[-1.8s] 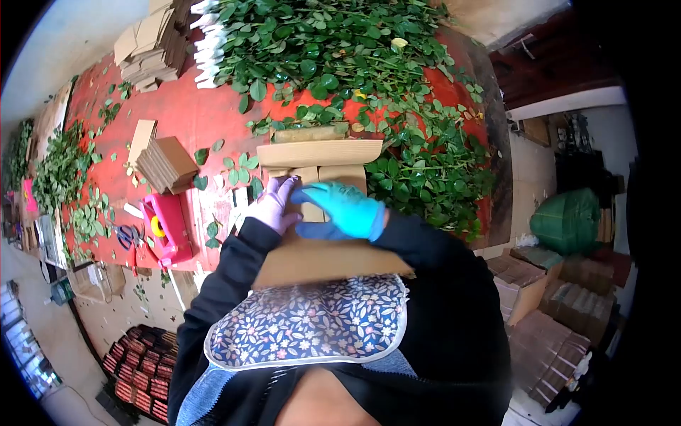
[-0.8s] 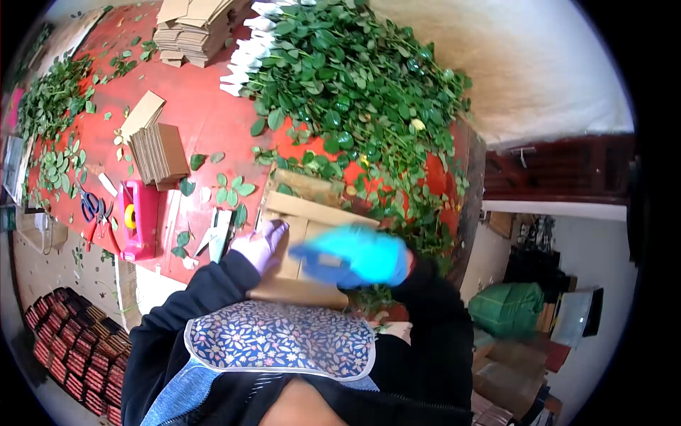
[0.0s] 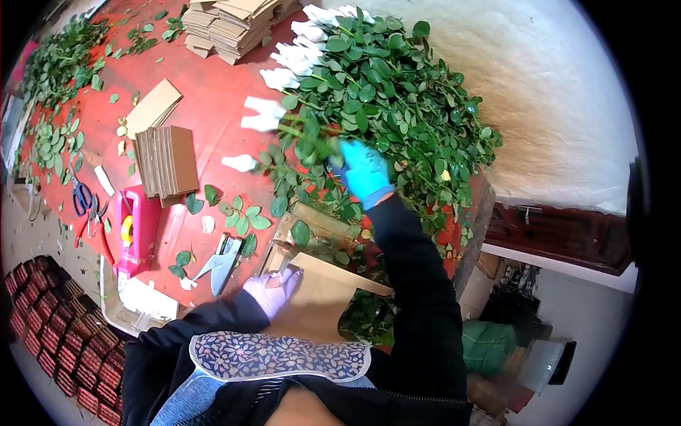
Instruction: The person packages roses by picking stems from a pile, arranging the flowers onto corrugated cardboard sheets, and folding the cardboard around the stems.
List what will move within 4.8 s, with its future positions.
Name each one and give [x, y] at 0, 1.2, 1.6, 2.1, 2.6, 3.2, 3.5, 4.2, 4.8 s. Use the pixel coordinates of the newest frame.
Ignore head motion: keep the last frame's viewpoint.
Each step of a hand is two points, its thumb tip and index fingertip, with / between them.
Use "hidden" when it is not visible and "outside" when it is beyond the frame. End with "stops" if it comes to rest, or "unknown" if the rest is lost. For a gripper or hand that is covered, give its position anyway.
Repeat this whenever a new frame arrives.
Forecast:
bunch of three white-netted roses: [311, 141] [301, 160] [357, 120] [309, 160] [316, 185] [346, 299] [340, 301] [345, 305] [338, 296]
left hand: [285, 297]/[297, 272] [285, 294]/[300, 262] [285, 292]/[299, 258] [280, 288]/[295, 258] [279, 287]/[290, 266] [271, 274]/[282, 262] [275, 291]/[288, 260] [274, 294]/[290, 243] [278, 300]/[291, 245]
right hand: [340, 160]/[337, 143] [332, 161]/[325, 150] [402, 140]/[396, 131] [336, 176]/[334, 170] [350, 199]/[345, 183] [378, 320]/[372, 308] [364, 325]/[358, 310] [375, 326]/[366, 313] [365, 305]/[359, 298]

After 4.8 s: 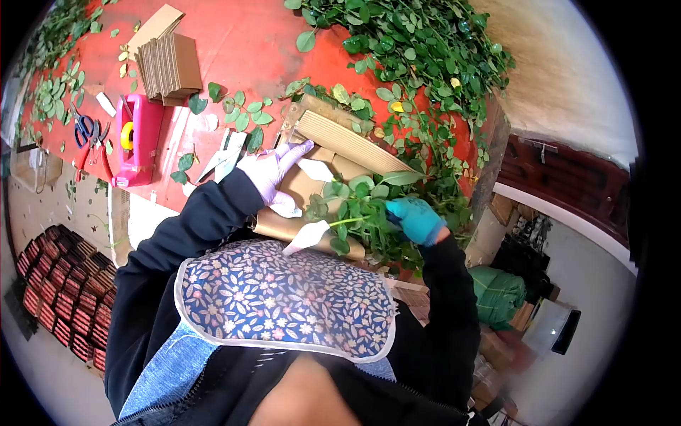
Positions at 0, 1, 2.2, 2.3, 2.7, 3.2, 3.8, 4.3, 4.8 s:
bunch of three white-netted roses: [360, 209] [345, 207] [352, 213] stops
white-netted rose with pale leaves: hidden hidden [378, 55] [395, 65] [411, 101] [383, 151] [358, 184] [385, 185] outside
left hand: [291, 209]/[308, 142] [292, 212]/[312, 188] [290, 219]/[311, 194] [292, 219]/[313, 195] [290, 218]/[311, 197] [292, 219]/[314, 183] [282, 212]/[305, 187] [280, 211]/[305, 193] [286, 218]/[317, 198]
right hand: [392, 220]/[385, 212] [377, 203]/[373, 193] [414, 99]/[416, 97] [434, 103]/[436, 103] [456, 131]/[452, 114] [439, 176]/[441, 161] [397, 197]/[398, 189] [432, 199]/[432, 181] outside

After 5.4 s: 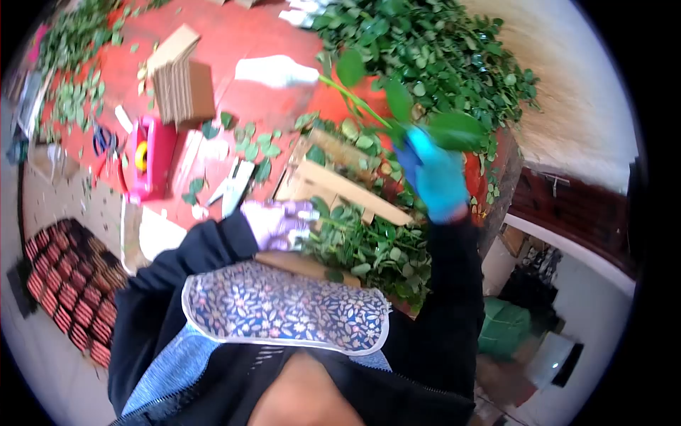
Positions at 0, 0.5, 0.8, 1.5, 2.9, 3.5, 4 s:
long-stemmed white-netted rose: [372, 113] [357, 207] [355, 213] [361, 219] stops
left hand: [285, 248]/[312, 228] [284, 238]/[304, 225] [291, 228]/[306, 215] [287, 232]/[314, 209] [292, 229]/[310, 212] stops
right hand: [406, 148]/[402, 133] [383, 232]/[384, 222] [382, 235]/[378, 225] [372, 78]/[385, 45] [360, 126]/[355, 105] [370, 87]/[372, 69] [384, 42]/[379, 35]

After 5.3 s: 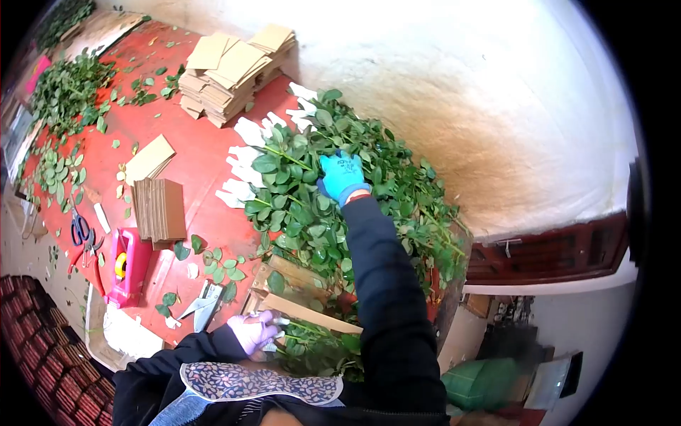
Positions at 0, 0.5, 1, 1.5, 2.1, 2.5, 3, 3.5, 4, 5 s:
leafy bunch of white-netted roses: [311, 165] [391, 135] [300, 167] [410, 163] [538, 97] [330, 135] hidden hidden hidden hidden
single white-netted rose: hidden hidden hidden hidden hidden hidden [289, 232] [422, 126] [314, 204] hidden
left hand: [272, 336]/[278, 332] [262, 353]/[279, 334] [268, 343]/[281, 333] [265, 345]/[277, 337] [267, 347]/[273, 336] [266, 355]/[278, 333] [270, 336]/[280, 327] [275, 342]/[284, 332] [270, 344]/[283, 331] [268, 343]/[282, 331]
right hand: [321, 182]/[326, 163] [400, 170]/[406, 157] [321, 190]/[322, 173] [421, 192]/[424, 180] [546, 132]/[547, 111] [345, 135]/[354, 129] [308, 238]/[306, 233] [408, 155]/[409, 142] [326, 218]/[328, 209] [364, 187]/[367, 173]

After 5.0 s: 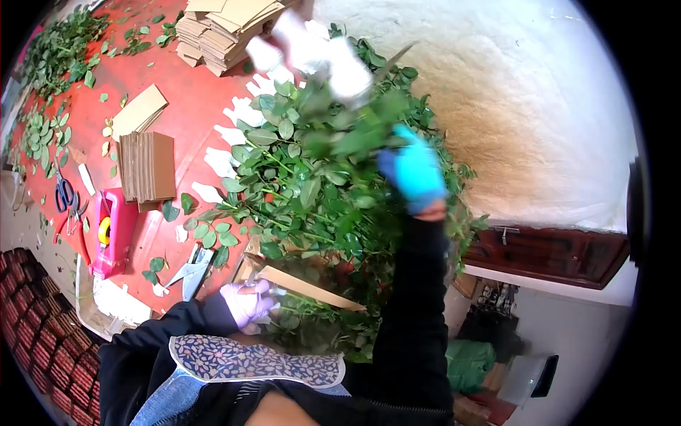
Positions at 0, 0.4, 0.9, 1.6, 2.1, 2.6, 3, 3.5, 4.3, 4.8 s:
handful of white-netted roses: [356, 128] [391, 129] [354, 171] [359, 189] [534, 206] [318, 157] [435, 143] [448, 75] [396, 95] [396, 95]
leafy white-netted rose stems: hidden hidden hidden hidden hidden hidden hidden hidden [326, 96] [451, 97]
left hand: [262, 316]/[277, 303] [266, 316]/[278, 302] [243, 214]/[272, 184] [304, 154]/[286, 108] [277, 198]/[282, 189] [284, 192]/[295, 171] [273, 198]/[277, 192] [270, 203]/[274, 199] [270, 209]/[275, 204] [267, 210]/[282, 198]
right hand: [381, 153]/[385, 137] [414, 166]/[420, 153] [379, 191]/[387, 176] [382, 213]/[383, 195] [483, 216]/[496, 199] [329, 176]/[338, 169] [438, 185]/[440, 177] [456, 111]/[468, 97] [338, 115]/[345, 117] [423, 119]/[426, 124]

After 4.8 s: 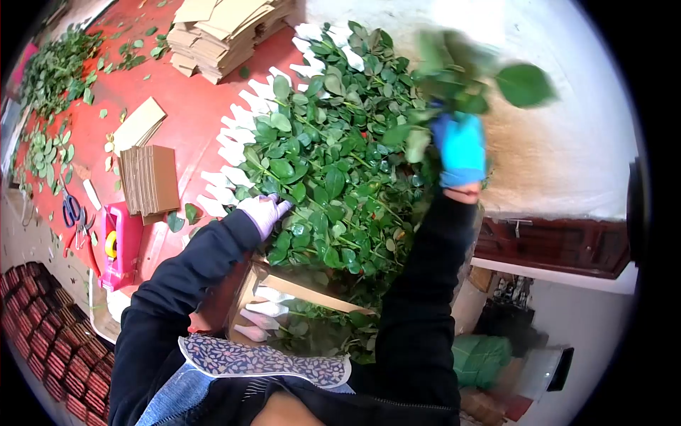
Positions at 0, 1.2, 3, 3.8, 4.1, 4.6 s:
leafy white-netted rose stems: hidden [315, 125] [564, 116] hidden hidden hidden
leafy white-netted rose: hidden hidden hidden [448, 144] [575, 246] [487, 129]
left hand: [271, 217]/[286, 204] [287, 197]/[291, 182] [277, 173]/[287, 151] [297, 189]/[309, 152] [291, 198]/[307, 180] [279, 226]/[290, 220]
right hand: [424, 115]/[428, 120] [335, 135]/[338, 132] [535, 135]/[540, 128] [466, 172]/[454, 159] [588, 244]/[595, 224] [498, 116]/[507, 92]

